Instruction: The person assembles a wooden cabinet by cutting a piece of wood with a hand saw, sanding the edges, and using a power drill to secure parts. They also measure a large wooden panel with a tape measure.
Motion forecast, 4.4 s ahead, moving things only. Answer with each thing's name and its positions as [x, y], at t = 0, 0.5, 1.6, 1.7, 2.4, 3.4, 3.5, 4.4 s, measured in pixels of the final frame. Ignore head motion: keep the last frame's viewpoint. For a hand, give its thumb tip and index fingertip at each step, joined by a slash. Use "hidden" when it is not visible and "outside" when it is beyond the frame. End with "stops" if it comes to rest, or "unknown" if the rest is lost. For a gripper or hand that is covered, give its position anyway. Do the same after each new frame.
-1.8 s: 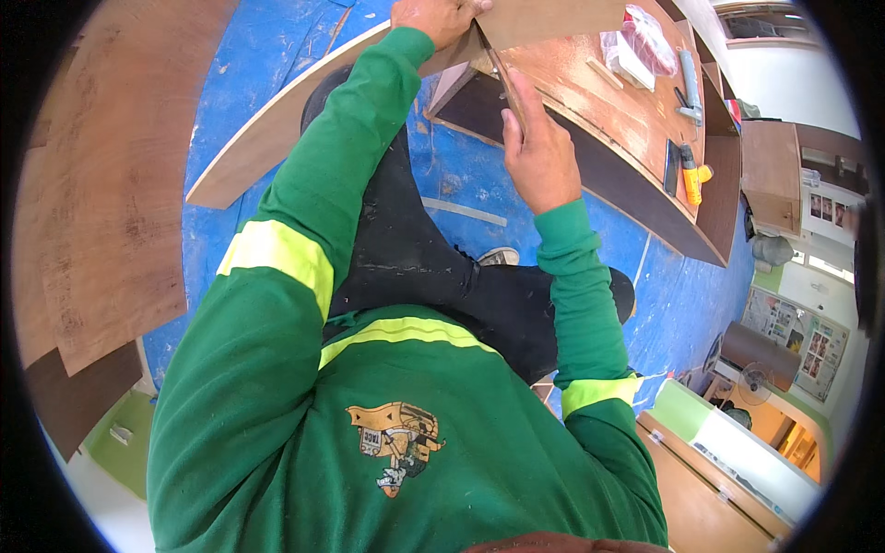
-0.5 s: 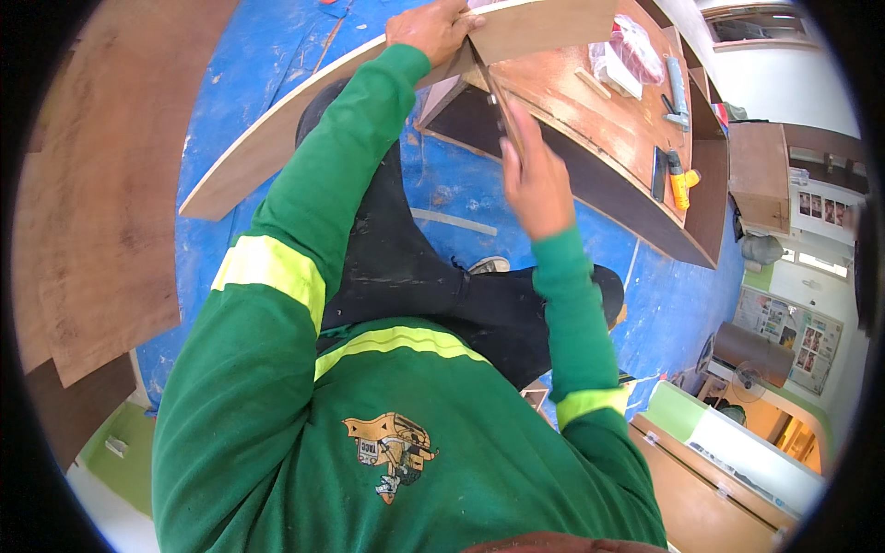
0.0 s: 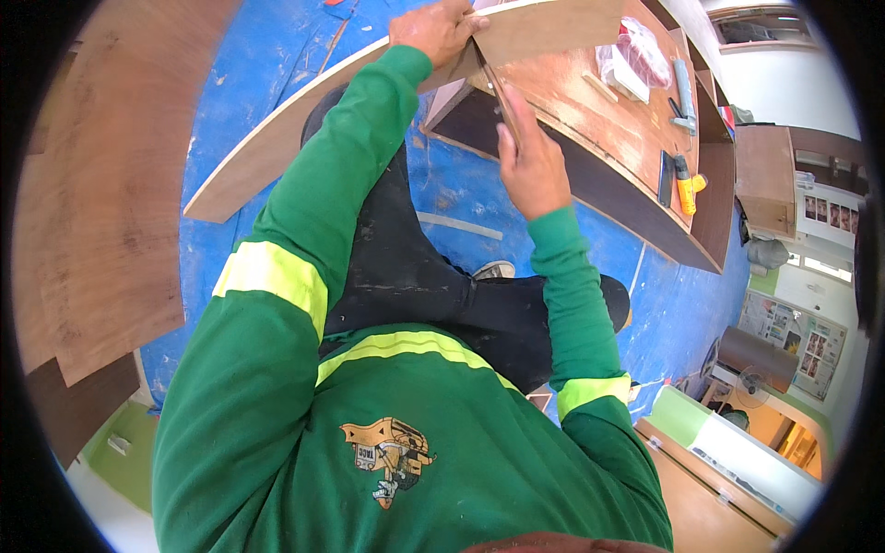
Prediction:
hand saw with wooden handle: [498, 94] [520, 163] [507, 111] [506, 117] [515, 142] [465, 97] [461, 99] [385, 100]
long plywood strip: [271, 148] [264, 155] [272, 143] [270, 145] [267, 145] [234, 177] [230, 175] [287, 107]
left hand: [485, 19]/[462, 15] [483, 22]/[461, 19] [489, 35]/[462, 14] [490, 36]/[463, 16] [481, 29]/[454, 9] outside outside outside
right hand: [504, 143]/[513, 100] [539, 239]/[550, 196] [515, 174]/[530, 149] [516, 176]/[531, 152] [526, 212]/[542, 184] [455, 165]/[484, 148] [455, 163]/[484, 148] [398, 206]/[428, 169]

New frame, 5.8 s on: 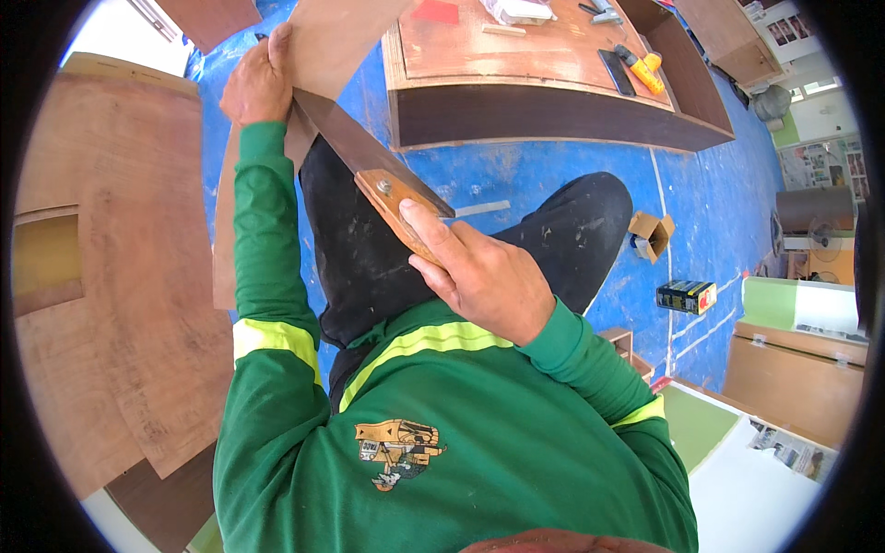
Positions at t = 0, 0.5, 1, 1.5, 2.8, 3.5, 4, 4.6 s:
hand saw with wooden handle: [371, 166] [429, 213] [344, 138] [401, 188] [365, 128] [351, 125] [374, 142] [356, 130]
long plywood strip: [227, 214] [293, 149] [228, 223] [232, 227] [278, 163] [225, 228] [280, 164] [279, 162]
left hand: [288, 28]/[273, 47] [278, 32]/[266, 55] [283, 28]/[269, 43] [287, 51]/[299, 34] [276, 39]/[265, 42] [269, 33]/[258, 40] [256, 40]/[250, 49] [254, 42]/[246, 50]
right hand: [421, 262]/[412, 197] [511, 355]/[508, 285] [398, 212]/[390, 153] [483, 307]/[469, 235] [425, 215]/[420, 159] [419, 200]/[405, 141] [467, 231]/[450, 169] [428, 208]/[418, 149]

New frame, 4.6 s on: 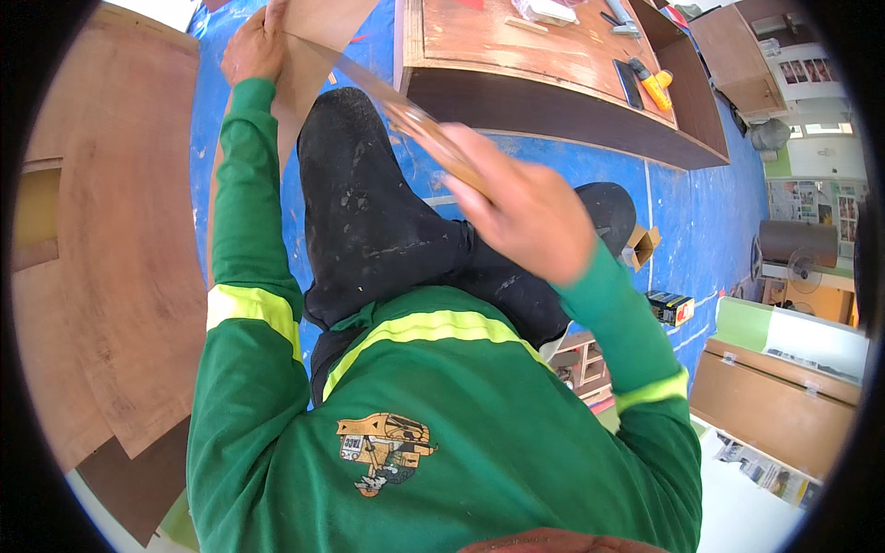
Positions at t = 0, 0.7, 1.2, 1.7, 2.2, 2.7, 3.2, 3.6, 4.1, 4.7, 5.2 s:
hand saw with wooden handle: [390, 101] [372, 78] [405, 103] [402, 127] [405, 120] [407, 138] [495, 157] [549, 249] [619, 294] [538, 280] [534, 288]
short rectangular plywood piece: hidden hidden hidden hidden hidden [394, 35] [439, 40] [481, 41] [450, 16] [481, 6] [525, 12]
left hand: outside/[269, 4] outside/[273, 1] outside/[279, 3] outside/[303, 9] outside/[300, 15] [357, 6]/[339, 17] outside/[400, 15] outside outside outside [550, 19]/outside
right hand: [452, 194]/[453, 132] [424, 154]/[429, 99] [461, 205]/[463, 144] [455, 238]/[465, 170] [437, 247]/[454, 176] [428, 273]/[448, 202] [512, 296]/[544, 232] [600, 378]/[634, 318] [609, 355]/[603, 349] [512, 316]/[500, 315] [506, 355]/[509, 354]

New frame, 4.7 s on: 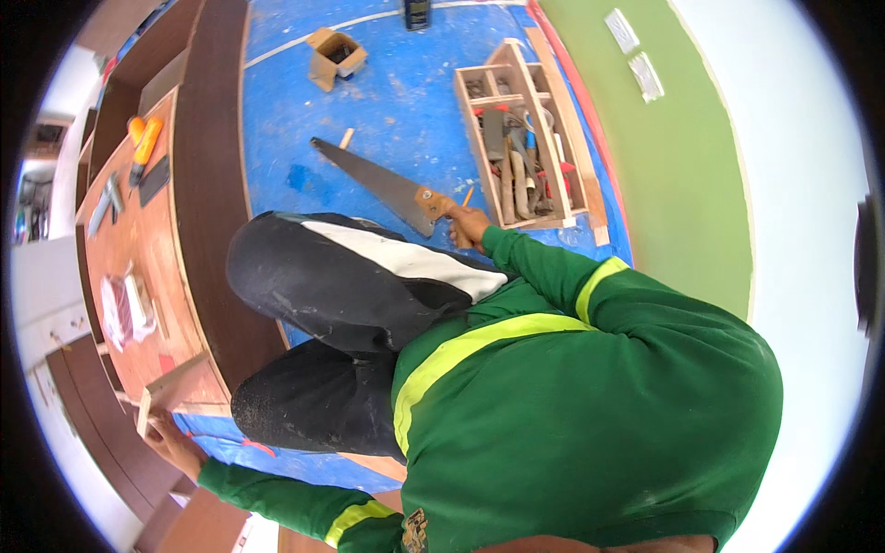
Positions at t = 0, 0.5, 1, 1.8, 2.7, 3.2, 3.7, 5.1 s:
hand saw with wooden handle: [394, 191] [308, 175] stops
short rectangular plywood piece: [172, 384] [155, 366] [176, 304] [177, 304] [181, 309] [166, 372] [210, 357] [224, 356]
small white sanding block: hidden hidden hidden hidden hidden hidden [594, 128] [187, 356]
left hand: [147, 423]/[147, 407] [147, 358]/[145, 364] [188, 311]/[164, 314] [182, 311]/[160, 314] [189, 314]/[172, 318] [178, 385]/[158, 377] [236, 358]/[197, 338] [201, 349]/[170, 366]
right hand: [443, 209]/[446, 216] [487, 222]/[488, 210] [588, 165]/[583, 168] [574, 203]/[586, 178] [576, 178]/[586, 170] [573, 180]/[585, 177] [605, 166]/[612, 173] [219, 260]/[226, 262]

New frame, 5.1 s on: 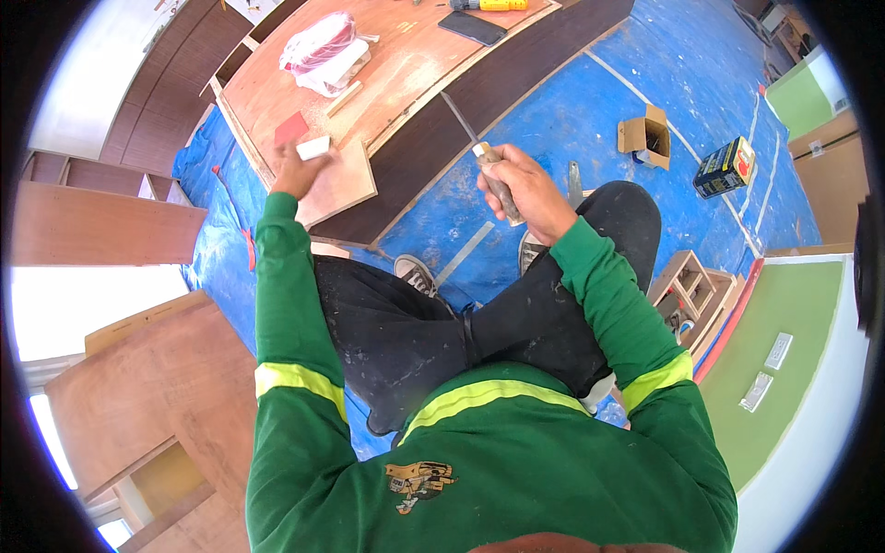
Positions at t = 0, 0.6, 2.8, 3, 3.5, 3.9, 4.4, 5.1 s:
short rectangular plywood piece: [337, 185] [338, 158] [475, 270] [482, 280] [466, 281] [476, 277] [488, 291] [442, 279]
chisel with wooden handle: [478, 147] [482, 142] [485, 255] [484, 244] [486, 280] [487, 274] [481, 248] [612, 235]
left hand: [332, 159]/[290, 132] [369, 194]/[311, 121] [500, 269]/[464, 221] [502, 270]/[468, 229] [486, 294]/[461, 226] [489, 281]/[464, 227] [483, 259]/[472, 236] [360, 198]/[351, 189]
right hand: [487, 160]/[478, 165] [487, 167]/[481, 166] [500, 299]/[504, 264] [505, 294]/[510, 264] [502, 325]/[505, 288] [503, 320]/[509, 282] [499, 294]/[505, 265] [604, 268]/[607, 255]

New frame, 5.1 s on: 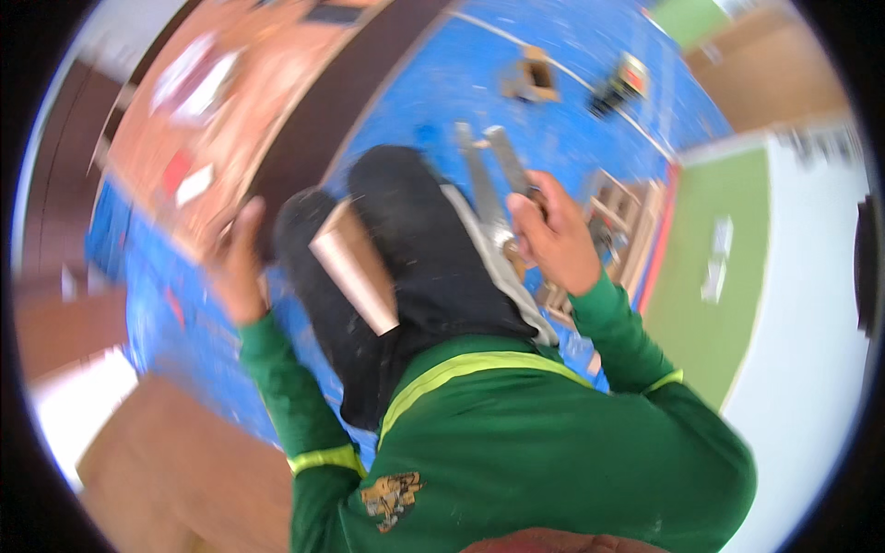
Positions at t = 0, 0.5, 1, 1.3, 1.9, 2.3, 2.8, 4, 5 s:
short rectangular plywood piece: [355, 267] [338, 270] [297, 209] [302, 200] [269, 207] [358, 110] [550, 125] [485, 107] [567, 196]
chisel with wooden handle: [512, 166] [644, 285] hidden hidden hidden hidden hidden hidden hidden
left hand: [250, 214]/[240, 208] [312, 223]/[336, 232] [172, 129]/[207, 182] [157, 153]/[197, 187] [159, 227]/[189, 208] [243, 123]/[278, 105] [493, 99]/[498, 100] [451, 90]/[461, 94] [591, 197]/[597, 162]
right hand: [514, 200]/[513, 188] [630, 285]/[632, 289] [590, 291]/[591, 293] [642, 273]/[646, 273] [212, 537]/[134, 448] [463, 169]/[526, 81] [653, 164]/[642, 165] [618, 257]/[620, 266] [606, 251]/[605, 269]

